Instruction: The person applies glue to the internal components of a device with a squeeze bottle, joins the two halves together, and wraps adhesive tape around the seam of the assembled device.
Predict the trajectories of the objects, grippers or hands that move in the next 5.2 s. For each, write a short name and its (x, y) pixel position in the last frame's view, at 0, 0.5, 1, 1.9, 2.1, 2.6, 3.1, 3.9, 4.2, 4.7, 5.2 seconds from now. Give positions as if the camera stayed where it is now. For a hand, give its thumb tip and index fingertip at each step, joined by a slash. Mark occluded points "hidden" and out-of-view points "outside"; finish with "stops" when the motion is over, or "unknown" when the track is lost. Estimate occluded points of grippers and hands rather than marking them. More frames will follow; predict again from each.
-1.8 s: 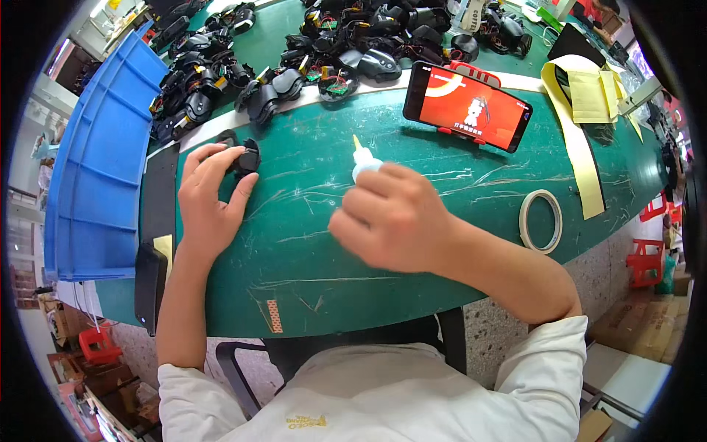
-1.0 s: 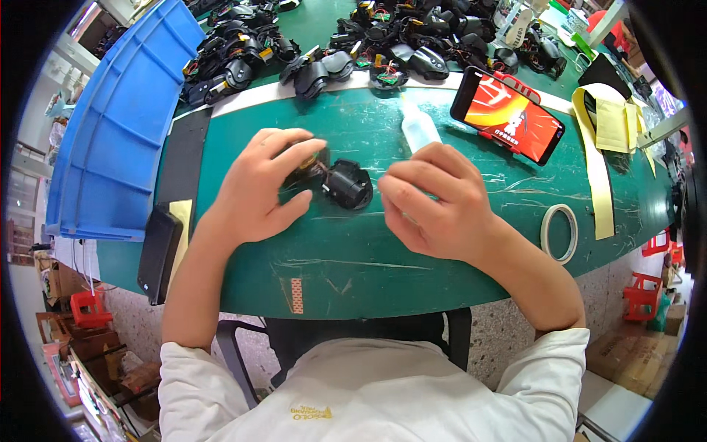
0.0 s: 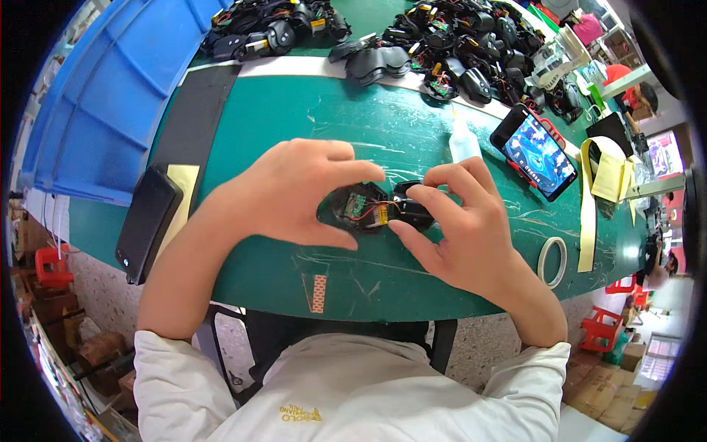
black plastic device with two wired halves: (387, 207) (382, 203) (391, 193) (389, 203) (395, 204) (400, 207) (381, 212) (374, 198) (374, 209) (393, 253) (404, 251)
translucent glue squeeze bottle: (464, 145) (464, 145) (464, 145) (464, 145) (464, 145) (464, 145) (464, 145) (464, 145) (466, 146) (437, 169) (522, 184)
left hand: (353, 240)/(378, 180) (357, 224)/(370, 173) (378, 228)/(403, 163) (388, 204)/(417, 168) (393, 210)/(416, 163) (394, 231)/(423, 175) (383, 213)/(409, 177) (335, 174)/(345, 159) (345, 177)/(357, 167) (369, 220)/(381, 206) (368, 213)/(376, 199)
right hand: (412, 223)/(421, 202) (406, 229)/(407, 201) (402, 213)/(416, 196) (421, 201)/(430, 191) (428, 199)/(429, 186) (423, 218)/(413, 194) (414, 213)/(420, 207) (472, 190)/(457, 172) (471, 182)/(463, 167) (445, 182)/(445, 169) (493, 190)/(517, 137)

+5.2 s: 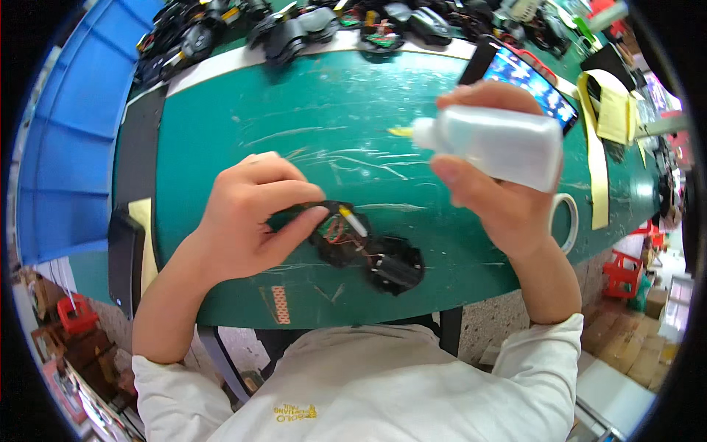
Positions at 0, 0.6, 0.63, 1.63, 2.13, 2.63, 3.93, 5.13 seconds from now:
translucent glue squeeze bottle: (492, 144) (462, 188) (458, 188) (446, 195) (441, 209) (460, 225) (411, 267) (411, 167)
left hand: (314, 209)/(317, 193) (322, 233)/(347, 207) (321, 231)/(346, 205) (316, 222)/(329, 201) (316, 222)/(331, 204) (321, 220)/(334, 203) (331, 222)/(335, 206) (332, 211)/(332, 190)
right hand: (451, 158)/(477, 77) (426, 239)/(440, 145) (422, 241)/(435, 148) (406, 244)/(415, 173) (398, 257)/(406, 193) (415, 300)/(425, 197) (386, 325)/(386, 231) (481, 191)/(461, 164)

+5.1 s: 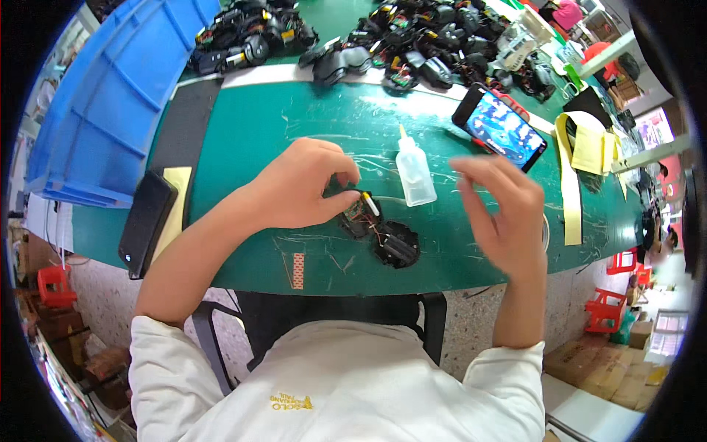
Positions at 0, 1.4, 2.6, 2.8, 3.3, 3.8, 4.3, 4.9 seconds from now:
black plastic device with two wired halves: (377, 229) (413, 355) (406, 366) (402, 362) (397, 362) (395, 368) (405, 374) (408, 380)
left hand: (351, 200)/(354, 184) (361, 349)/(377, 328) (372, 341)/(382, 322) (368, 337)/(380, 318) (352, 337)/(356, 321) (350, 349)/(354, 332) (359, 360)/(365, 340) (360, 366)/(372, 353)
right hand: (465, 189)/(451, 166) (412, 401)/(468, 339) (393, 403)/(439, 381) (385, 400)/(424, 385) (389, 377)/(427, 376) (383, 381)/(429, 383) (396, 380)/(445, 398) (400, 386)/(447, 394)

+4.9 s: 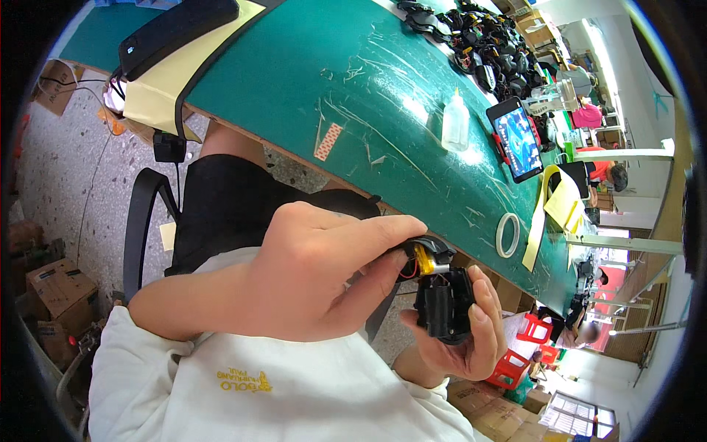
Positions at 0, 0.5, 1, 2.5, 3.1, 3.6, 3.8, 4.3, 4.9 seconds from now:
black plastic device with two wired halves: (439, 284) (437, 290) (437, 292) (426, 298) (400, 288) (373, 264) (376, 260) (384, 262) (404, 263)
left hand: (386, 255)/(426, 227) (385, 259)/(423, 232) (386, 261)/(423, 235) (392, 277)/(418, 243) (372, 321)/(403, 263) (360, 304)/(377, 228) (365, 298)/(386, 226) (354, 243)/(387, 230) (379, 246)/(409, 233)
right hand: (399, 310)/(476, 308) (401, 315)/(478, 313) (404, 314)/(483, 312) (379, 325)/(468, 314) (392, 313)/(395, 317) (360, 304)/(419, 300) (352, 288)/(396, 281) (360, 287)/(400, 278) (374, 292)/(416, 280)

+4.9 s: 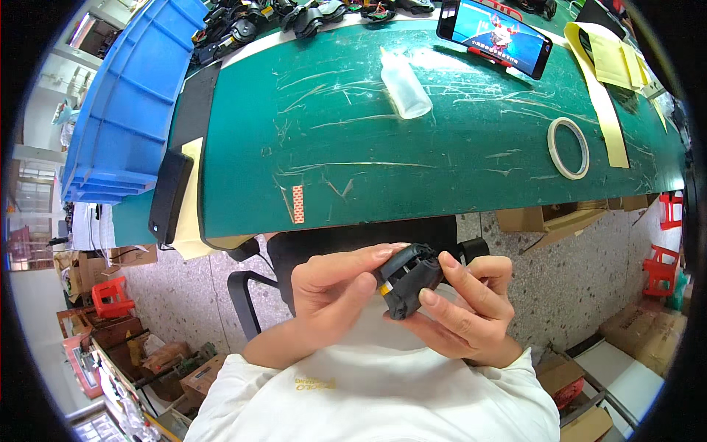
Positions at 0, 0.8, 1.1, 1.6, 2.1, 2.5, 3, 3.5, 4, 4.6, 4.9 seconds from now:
black plastic device with two wired halves: (408, 280) (392, 271) (397, 292) (406, 302) (394, 290) (394, 294) (389, 292) (399, 296) (382, 199) (337, 116) (348, 120)
left hand: (370, 278)/(391, 252) (383, 290)/(381, 245) (382, 301)/(399, 249) (391, 327)/(407, 272) (367, 309)/(388, 257) (384, 308)/(410, 260) (362, 280)/(399, 254) (381, 307)/(403, 262) (362, 175)/(391, 162) (330, 86)/(353, 97) (340, 93)/(356, 100)
right hand: (404, 311)/(415, 298) (398, 315)/(420, 285) (401, 322)/(416, 251) (401, 325)/(424, 252) (391, 311)/(420, 259) (391, 316)/(410, 275) (376, 309)/(416, 273) (390, 316)/(413, 277) (448, 235)/(477, 193) (564, 172)/(559, 150) (554, 167)/(553, 162)

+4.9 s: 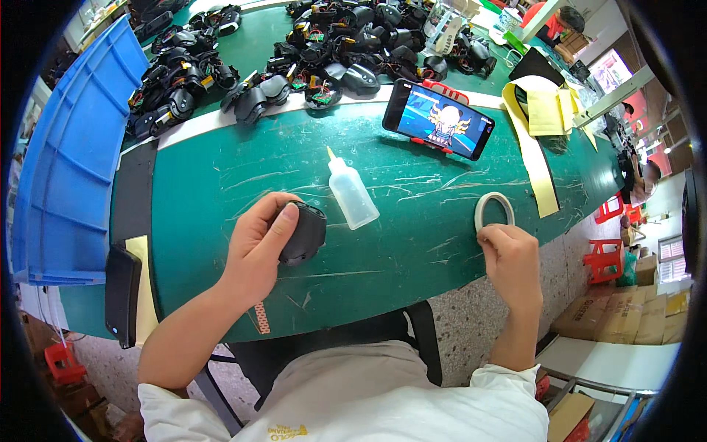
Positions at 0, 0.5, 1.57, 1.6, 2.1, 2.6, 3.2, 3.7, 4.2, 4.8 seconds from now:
black plastic device with two wired halves: (300, 232) (310, 241) (292, 223) (293, 221) (292, 217) (291, 216) (286, 214) (286, 216) (284, 217) (283, 222)
roll of masking tape: (495, 219) (473, 219) (358, 204) (358, 204) (360, 214) (360, 211) (362, 201) (364, 200) (361, 199) (364, 205)
left hand: (292, 206)/(306, 207) (309, 218)/(317, 218) (285, 222)/(297, 197) (285, 223)/(300, 202) (306, 235)/(309, 220) (302, 232)/(305, 222) (286, 226)/(291, 219) (280, 223)/(288, 215) (296, 239)/(286, 182) (289, 218)/(299, 193)
right hand: (490, 242)/(489, 238) (457, 254)/(459, 236) (341, 248)/(339, 260) (341, 249)/(338, 262) (345, 258)/(335, 273) (337, 264)/(339, 267) (349, 245)/(320, 221) (343, 234)/(331, 216) (348, 244)/(326, 221) (353, 248)/(331, 233)

